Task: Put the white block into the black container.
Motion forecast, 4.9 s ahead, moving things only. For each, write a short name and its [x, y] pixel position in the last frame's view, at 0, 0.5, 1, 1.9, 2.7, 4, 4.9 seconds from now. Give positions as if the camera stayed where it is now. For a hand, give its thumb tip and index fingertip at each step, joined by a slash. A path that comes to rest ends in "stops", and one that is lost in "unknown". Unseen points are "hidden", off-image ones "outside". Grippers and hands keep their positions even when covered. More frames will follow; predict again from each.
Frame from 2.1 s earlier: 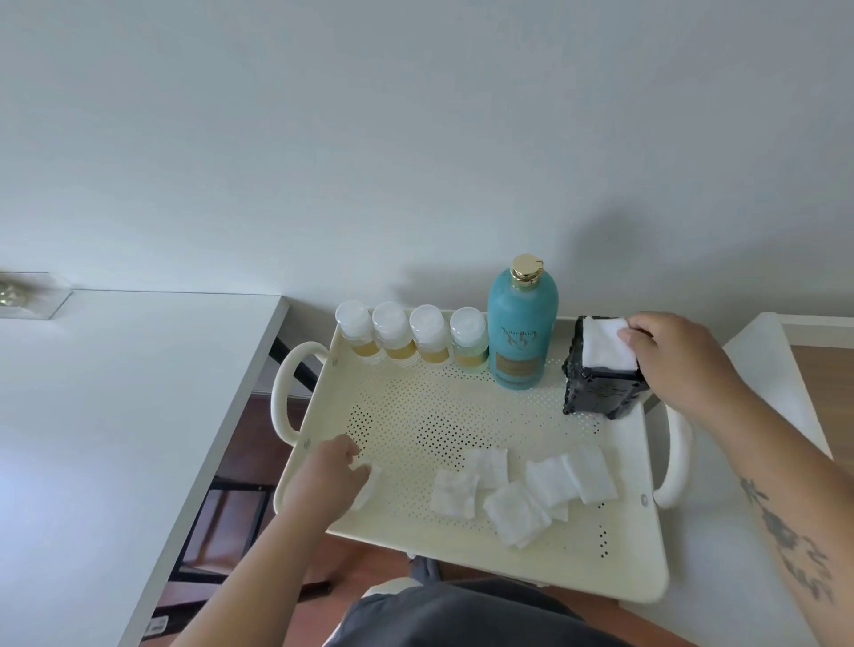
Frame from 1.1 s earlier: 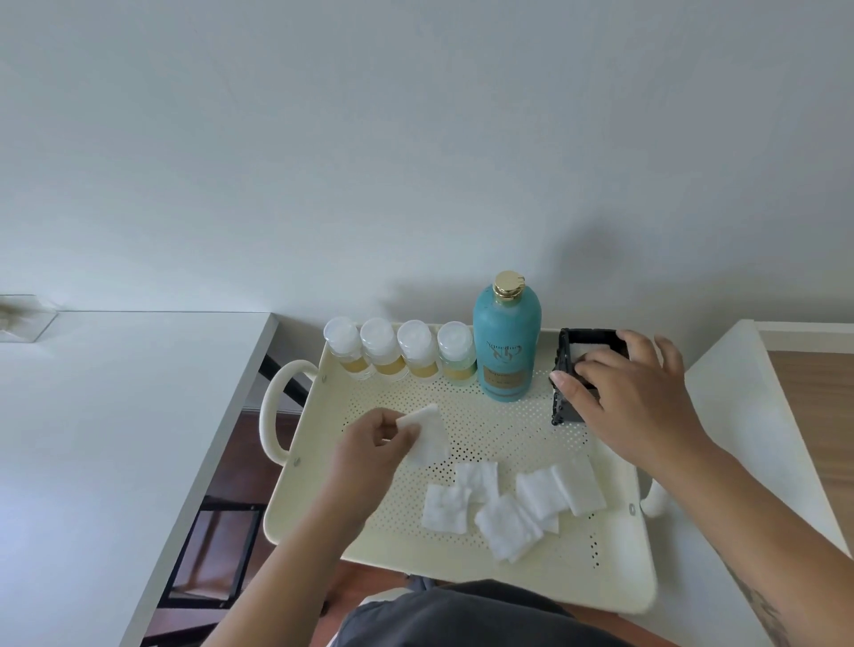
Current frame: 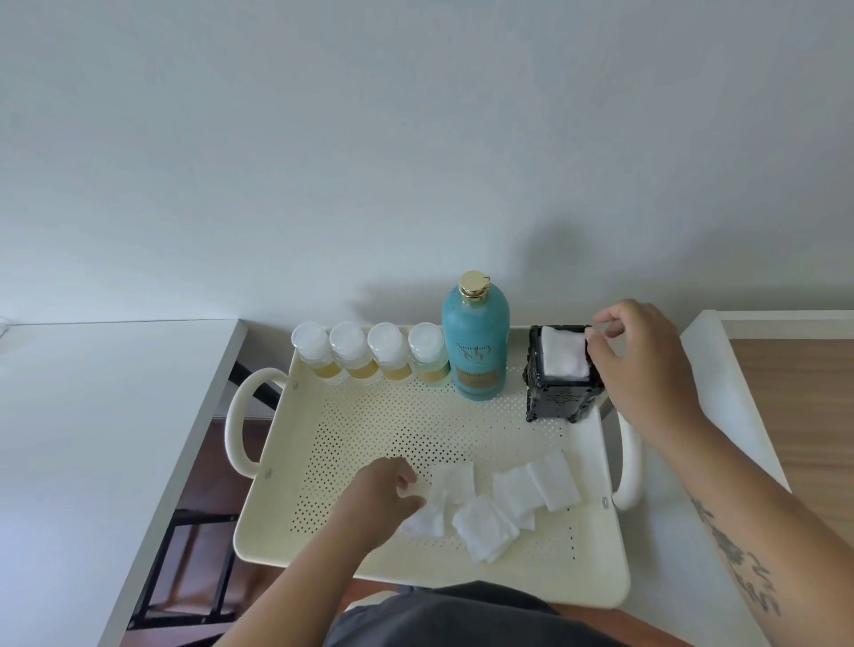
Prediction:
white square cotton pad: [426, 516] [425, 503] [443, 443] [519, 388] [563, 352] [563, 349] hidden
white square cotton pad: [454, 482] [454, 482] [454, 482] [454, 482] [459, 474] [495, 405] [562, 351]
left hand: [422, 494]/[416, 477] [416, 483]/[414, 480] [429, 437]/[433, 442] [483, 415]/[474, 417] [451, 456]/[453, 439] [487, 404]/[493, 404] [482, 506]/[475, 481]
right hand: [594, 333]/[598, 327] [536, 377]/[557, 381] [537, 375]/[556, 373] [536, 385]/[533, 392] [578, 337]/[580, 337] [516, 399]/[523, 380] [585, 337]/[581, 324]

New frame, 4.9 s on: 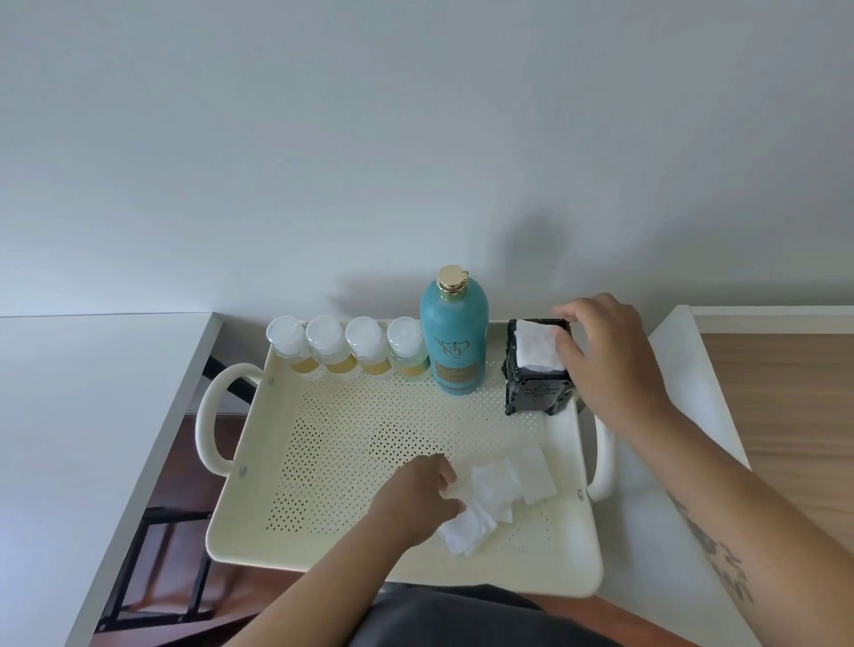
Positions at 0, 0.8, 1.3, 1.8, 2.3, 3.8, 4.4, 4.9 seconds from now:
white square cotton pad: [466, 528] [460, 502] [470, 462] [495, 416] [539, 337] [532, 344] [546, 349] hidden
white square cotton pad: hidden hidden hidden [477, 433] [468, 405] [471, 407] [510, 416] [537, 347]
left hand: [460, 500]/[454, 475] [439, 481]/[437, 481] [449, 446]/[444, 449] [457, 417]/[452, 419] [447, 395]/[445, 397] [451, 390]/[450, 392] [502, 397]/[503, 399] [469, 427]/[464, 406]
right hand: [562, 332]/[559, 319] [520, 393]/[533, 379] [507, 435]/[508, 420] [522, 407]/[518, 410] [560, 340]/[559, 348] [511, 372]/[525, 373] [520, 403]/[518, 402] [556, 337]/[551, 337]

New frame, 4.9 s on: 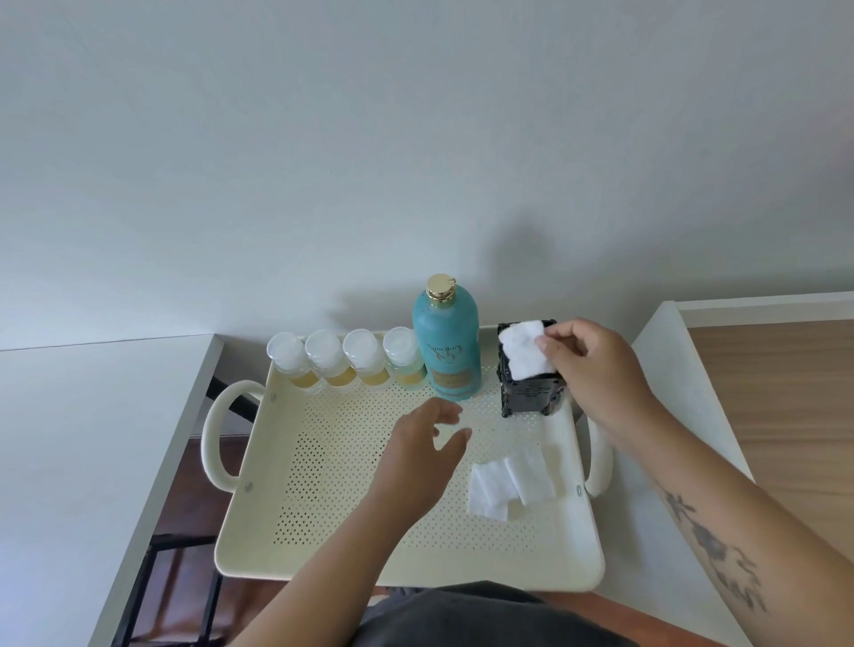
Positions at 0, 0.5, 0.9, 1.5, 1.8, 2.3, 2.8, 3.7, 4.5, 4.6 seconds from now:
white square cotton pad: [484, 499] [484, 499] [489, 499] [471, 488] [457, 459] [453, 449] [452, 418] [456, 395] [528, 338] [528, 340]
white square cotton pad: [495, 482] [495, 482] [495, 482] [488, 478] [479, 456] [476, 452] [483, 450] stops
white square cotton pad: [530, 475] [530, 475] [530, 475] [530, 475] [530, 475] [497, 450] [523, 340] [518, 347] hidden hidden
left hand: [466, 429]/[460, 409] [479, 487]/[473, 461] [486, 485]/[473, 466] [468, 476]/[461, 471] [444, 456]/[445, 452] [446, 445]/[446, 444] [437, 418]/[438, 415] [443, 396]/[443, 394] [466, 416]/[463, 415] [469, 430]/[466, 426]
right hand: [543, 337]/[539, 338] [520, 366]/[514, 338] [501, 382]/[521, 371] [503, 384]/[520, 375] [504, 401]/[504, 400] [482, 435]/[485, 436] [539, 338]/[540, 337] [497, 371]/[519, 375] [545, 326]/[545, 330] [547, 327]/[549, 330]

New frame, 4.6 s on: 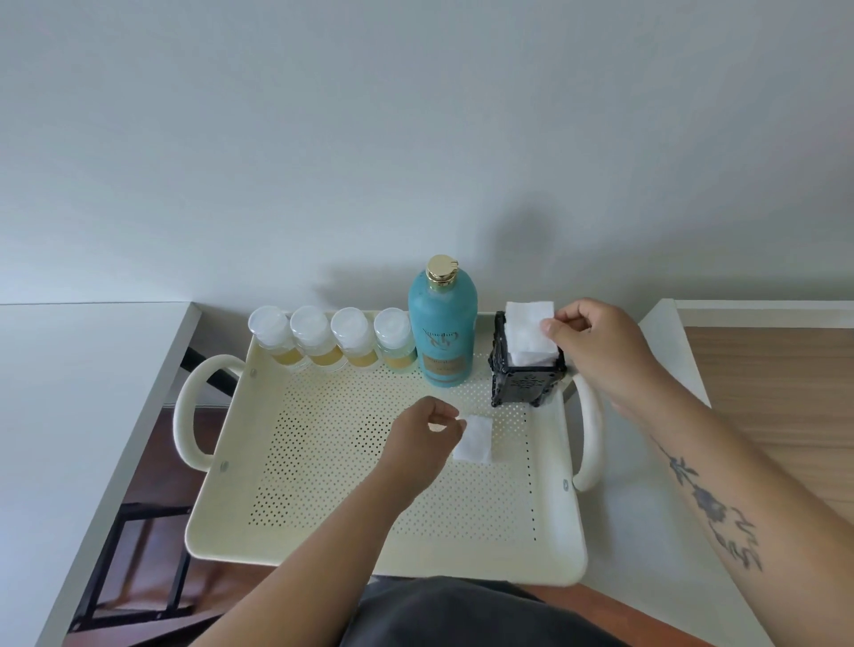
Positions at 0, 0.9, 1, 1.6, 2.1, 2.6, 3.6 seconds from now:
white square cotton pad: [472, 439] [475, 438] [476, 438] [467, 398] [492, 382] [530, 332] [518, 334]
left hand: [459, 418]/[456, 414] [465, 439]/[460, 412] [463, 438]/[460, 420] [458, 403]/[450, 405] [483, 390]/[478, 379] [429, 435]/[407, 403] [384, 431]/[349, 395]
right hand: [548, 318]/[550, 321] [497, 369]/[518, 363] [496, 374]/[517, 365] [516, 350]/[525, 346] [503, 375]/[504, 368] [547, 315]/[546, 315] [495, 375]/[522, 363]

